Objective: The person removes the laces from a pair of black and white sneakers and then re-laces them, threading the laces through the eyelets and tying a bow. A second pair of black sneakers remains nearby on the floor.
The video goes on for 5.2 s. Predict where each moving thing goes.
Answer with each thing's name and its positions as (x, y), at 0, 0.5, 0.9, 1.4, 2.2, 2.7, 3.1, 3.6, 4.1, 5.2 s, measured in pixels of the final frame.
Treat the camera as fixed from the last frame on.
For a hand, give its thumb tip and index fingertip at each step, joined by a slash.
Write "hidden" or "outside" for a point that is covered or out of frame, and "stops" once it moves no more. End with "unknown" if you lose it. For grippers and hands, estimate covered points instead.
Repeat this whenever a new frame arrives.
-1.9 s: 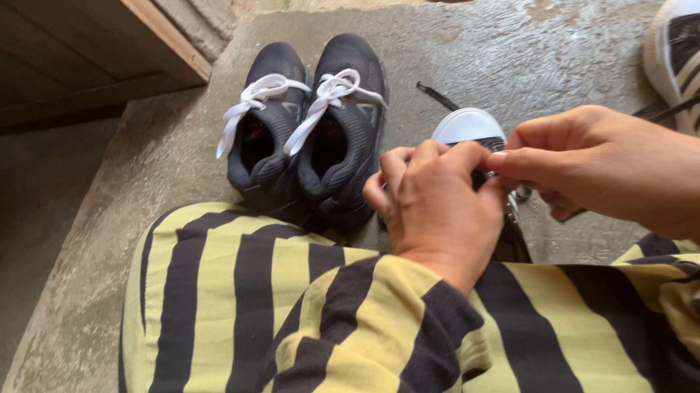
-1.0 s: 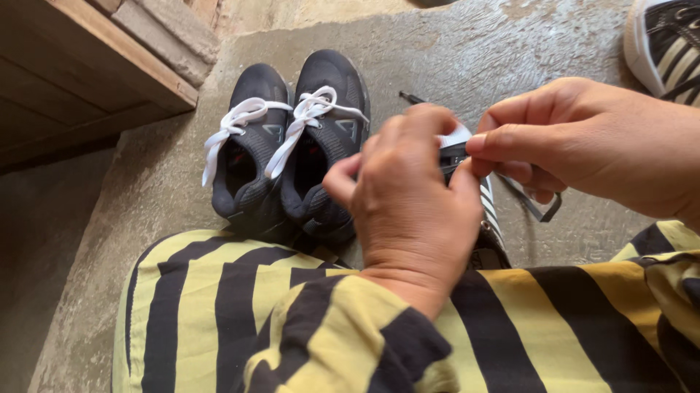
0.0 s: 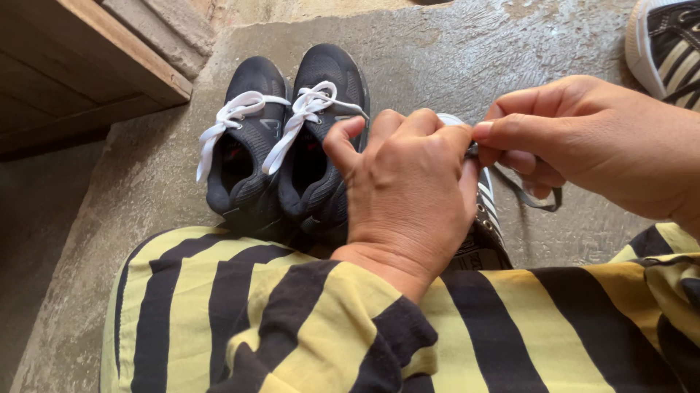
black canvas sneaker with white stripes and toe cap: (477, 202) (477, 202) (477, 202) (477, 202) (477, 202) (477, 202) (477, 202) (442, 184) (438, 184) (409, 211)
black shoelace: (472, 150) (468, 131) (464, 139) (459, 138) (468, 138) (478, 90) (476, 126) (462, 141) (453, 152) (402, 179)
left hand: (471, 162)/(470, 142) (441, 141)/(448, 157) (449, 165)/(453, 107) (418, 150)/(416, 90) (471, 146)/(467, 157) (418, 129)/(422, 126) (426, 170)/(397, 172) (471, 204)/(412, 204) (426, 211)/(408, 197) (411, 181)/(412, 183)
right hand: (475, 124)/(486, 165) (493, 121)/(503, 158) (482, 126)/(488, 154) (496, 128)/(496, 150) (478, 135)/(490, 152) (554, 25)/(563, 31) (502, 66)/(513, 79) (453, 121)/(471, 120) (488, 101)/(487, 109) (407, 182)/(404, 176)

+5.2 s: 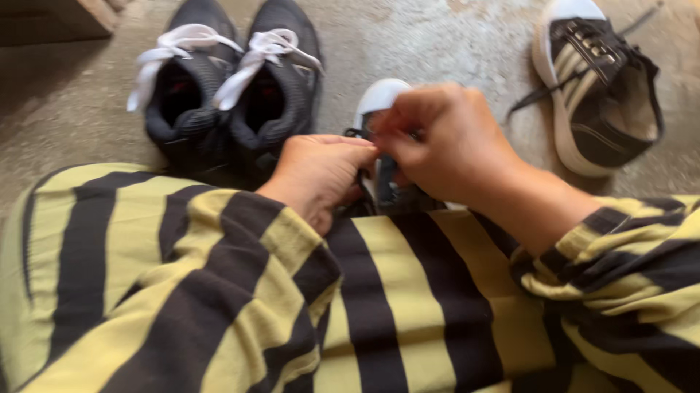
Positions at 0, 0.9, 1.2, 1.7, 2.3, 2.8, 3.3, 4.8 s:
black canvas sneaker with white stripes and toe cap: (388, 158) (396, 159) (391, 154) (402, 158) stops
black shoelace: (372, 140) (379, 134) (383, 145) (366, 143) (370, 127) (385, 135) (372, 144) (383, 144)
left hand: (377, 145)/(376, 148) (379, 143)/(382, 150) (372, 133)/(379, 152) (349, 49)/(340, 66) (286, 9)/(306, 31) (377, 135)/(370, 153) (356, 99)/(351, 112) (357, 151)/(363, 129)
right hand: (381, 139)/(378, 134) (398, 143)/(394, 143) (398, 155)/(396, 122) (411, 165)/(450, 143) (408, 169)/(445, 129) (408, 172)/(441, 123) (408, 172)/(441, 123) (412, 171)/(423, 141)

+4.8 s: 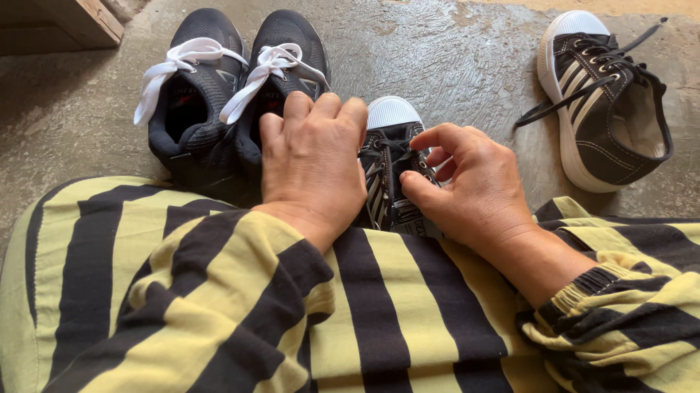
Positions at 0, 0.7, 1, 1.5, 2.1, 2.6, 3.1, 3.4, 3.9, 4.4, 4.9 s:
black canvas sneaker with white stripes and toe cap: (396, 169) (395, 170) (389, 169) (389, 169) (389, 169) (389, 169) (389, 169) (389, 169) (389, 169) (404, 167) (413, 166)
black shoelace: (377, 151) (386, 155) (377, 126) (391, 85) (402, 89) (390, 103) (384, 121) (385, 131) (403, 137) (406, 158) (418, 153)
left hand: (352, 158)/(357, 136) (400, 135)/(395, 132) (403, 63)/(423, 76) (404, 108)/(413, 121) (347, 6)/(363, 25) (397, 134)/(393, 139) (385, 97)/(377, 104) (381, 105)/(356, 90) (399, 137)/(402, 137) (396, 161)/(394, 164) (411, 159)/(408, 163)
right hand: (407, 177)/(417, 147) (403, 170)/(413, 145) (391, 128)/(388, 114) (408, 33)/(409, 34) (372, 108)/(371, 123) (412, 59)/(407, 66) (396, 123)/(398, 124) (416, 122)/(417, 130) (411, 127)/(411, 131) (403, 187)/(426, 163) (429, 167)/(420, 160)

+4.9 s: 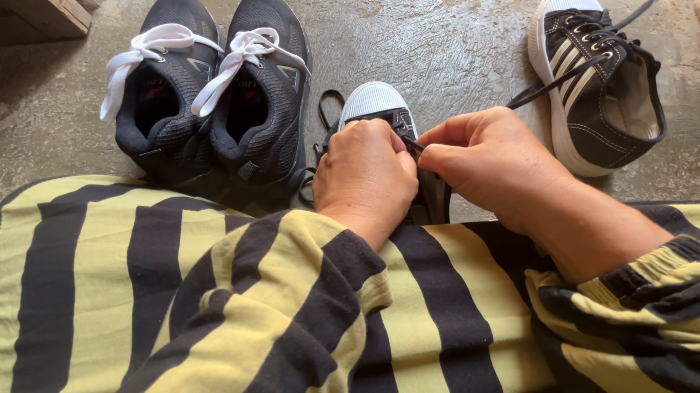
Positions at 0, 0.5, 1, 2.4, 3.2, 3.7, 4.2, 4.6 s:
black canvas sneaker with white stripes and toe cap: (405, 158) (407, 161) (408, 168) (393, 173) (397, 158) (393, 162) (392, 157) (389, 167)
black shoelace: (411, 144) (411, 146) (413, 152) (416, 95) (420, 104) (408, 113) (413, 106) (407, 112)
left hand: (404, 151)/(401, 155) (406, 153)/(401, 154) (402, 154)/(405, 148) (425, 108)/(423, 116) (370, 151)/(368, 151) (374, 157)/(369, 162) (357, 145)/(351, 152) (431, 30)/(446, 72)
right hand: (423, 159)/(414, 151) (423, 147)/(418, 150) (419, 147)/(419, 151) (450, 90)/(436, 71) (430, 127)/(427, 107) (416, 136)/(422, 137) (438, 128)/(431, 130) (416, 135)/(404, 139)

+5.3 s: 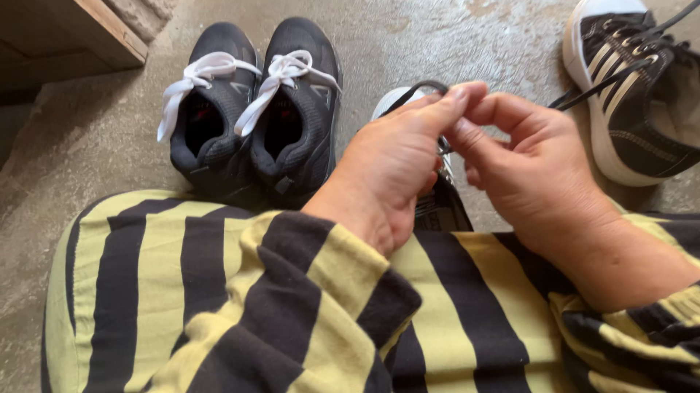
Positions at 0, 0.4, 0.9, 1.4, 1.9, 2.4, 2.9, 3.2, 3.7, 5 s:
black canvas sneaker with white stripes and toe cap: (429, 175) (429, 175) (429, 175) (429, 175) (410, 178) (404, 177) stops
black shoelace: (440, 109) (445, 117) (438, 130) (423, 117) (414, 159) (400, 166) (397, 170) (373, 157) hidden (382, 172)
left hand: (454, 91)/(480, 90) (379, 96)/(390, 101) (425, 118)/(426, 128) (419, 96)/(419, 108) (408, 190)/(402, 189) (395, 188)/(397, 183) (387, 189)/(391, 188) (315, 105)/(326, 106) unknown
right hand: (450, 124)/(442, 118) (502, 130)/(508, 142) (449, 133)/(452, 131) (421, 119)/(416, 109) (422, 170)/(423, 165) (409, 180)/(410, 174) (408, 190)/(410, 158) (455, 160)/(445, 131) (467, 152)/(459, 140) (435, 157)/(427, 148)

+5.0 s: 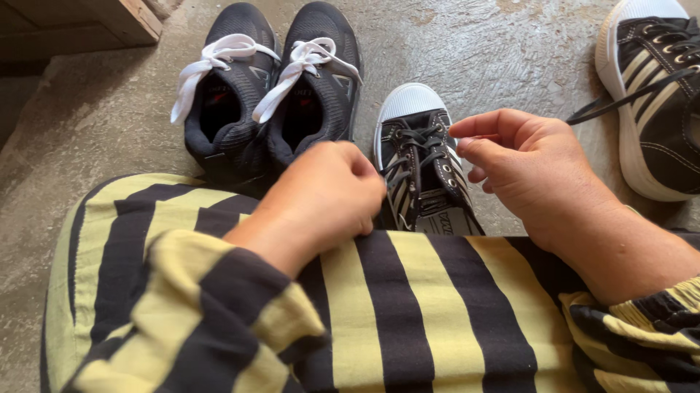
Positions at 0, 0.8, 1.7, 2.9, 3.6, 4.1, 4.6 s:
black canvas sneaker with white stripes and toe cap: (422, 164) (422, 164) (422, 164) (422, 164) (413, 160) (432, 158) (441, 157)
black shoelace: (402, 158) (426, 148) (438, 116) (435, 125) (388, 92) (440, 137) (448, 141)
left hand: (377, 172)/(377, 183) (419, 121)/(421, 145) (399, 107)/(398, 150) (437, 102)/(427, 125) outside (426, 148)/(426, 149) (440, 165)/(442, 161)
right hand: (458, 146)/(450, 136) (425, 162)/(419, 136) (475, 126)/(469, 122) (440, 127)/(437, 118) (443, 140)/(457, 121) (456, 172)/(455, 164) (465, 170)/(452, 166)

